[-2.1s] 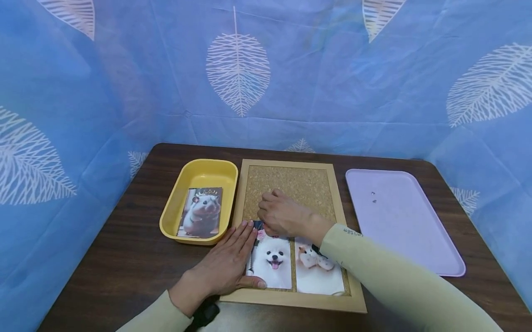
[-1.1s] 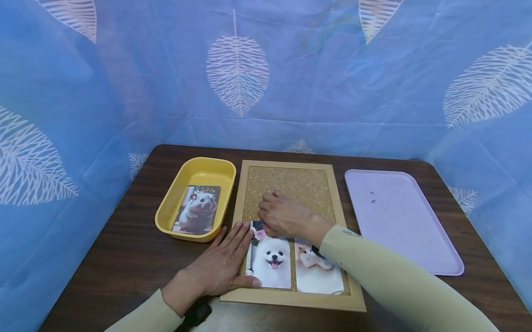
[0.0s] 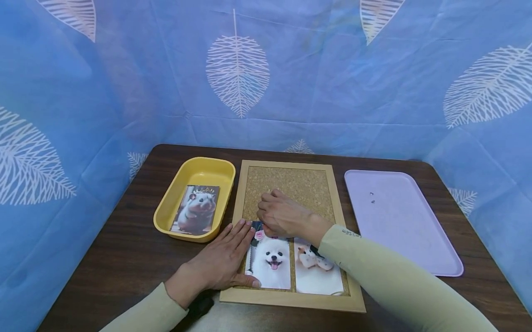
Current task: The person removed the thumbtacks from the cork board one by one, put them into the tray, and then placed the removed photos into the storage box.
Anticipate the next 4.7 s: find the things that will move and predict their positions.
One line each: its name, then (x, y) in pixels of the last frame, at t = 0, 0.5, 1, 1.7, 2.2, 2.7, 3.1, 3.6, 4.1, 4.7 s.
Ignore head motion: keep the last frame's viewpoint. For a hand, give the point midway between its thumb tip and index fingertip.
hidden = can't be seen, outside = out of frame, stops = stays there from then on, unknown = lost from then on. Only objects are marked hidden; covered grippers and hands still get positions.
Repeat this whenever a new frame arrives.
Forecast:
right hand: (271, 222) (271, 223) (271, 222) (271, 222) (269, 220) (269, 220) (270, 220) (271, 221) (274, 213) (299, 202)

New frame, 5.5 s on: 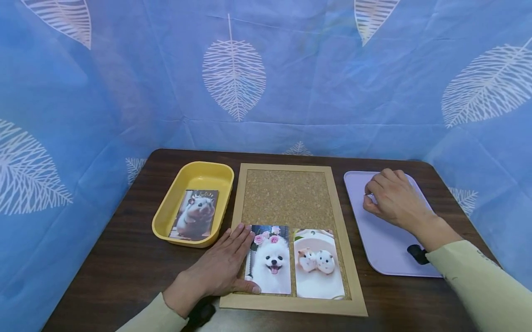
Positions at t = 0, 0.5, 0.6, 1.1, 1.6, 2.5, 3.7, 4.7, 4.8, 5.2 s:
white puppy photo: (269, 258) (269, 258) (269, 258) (269, 258) (269, 258) (269, 258) (269, 258) (269, 257) (269, 256) (274, 246)
right hand: (376, 195) (395, 204) (394, 205) (392, 204) (391, 204) (335, 194) (287, 232) (284, 226) (284, 225) (289, 212)

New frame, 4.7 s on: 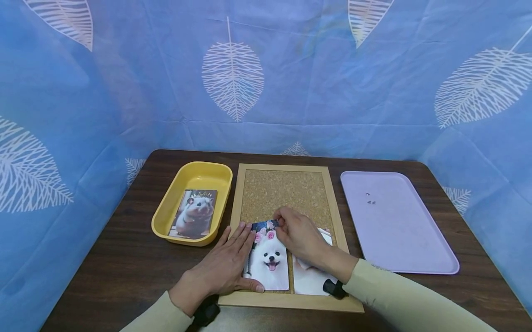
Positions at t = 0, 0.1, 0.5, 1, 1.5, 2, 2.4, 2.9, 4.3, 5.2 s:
white puppy photo: (268, 255) (268, 254) (273, 244) (275, 210) (275, 207) (258, 211) (253, 207) (257, 198) (215, 184) (190, 199)
right hand: (282, 224) (282, 223) (287, 211) (297, 180) (294, 175) (279, 177) (275, 181) (278, 172) (240, 159) (215, 176)

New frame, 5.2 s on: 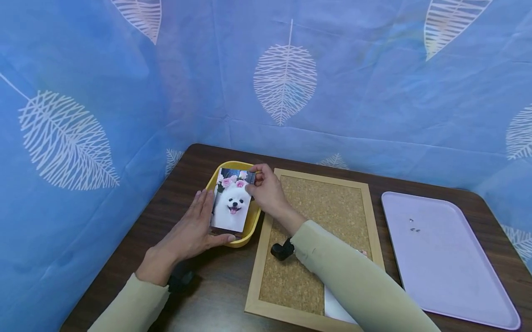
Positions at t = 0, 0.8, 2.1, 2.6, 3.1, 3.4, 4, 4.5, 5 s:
white puppy photo: (233, 200) (229, 205) (230, 213) (238, 216) stops
left hand: (228, 214) (227, 213) (229, 214) (230, 215) (233, 216) (277, 222) (348, 275) unknown
right hand: (254, 178) (248, 183) (246, 190) (253, 195) (320, 197) (373, 212) (371, 243) (366, 249) (366, 250)

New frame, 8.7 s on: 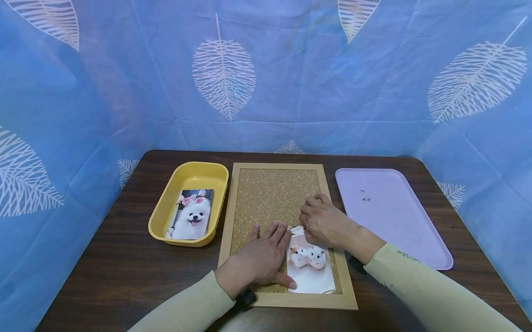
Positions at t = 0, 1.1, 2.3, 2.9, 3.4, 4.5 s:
right hand: (313, 226) (313, 227) (367, 204) (381, 209) (378, 204) (326, 228)

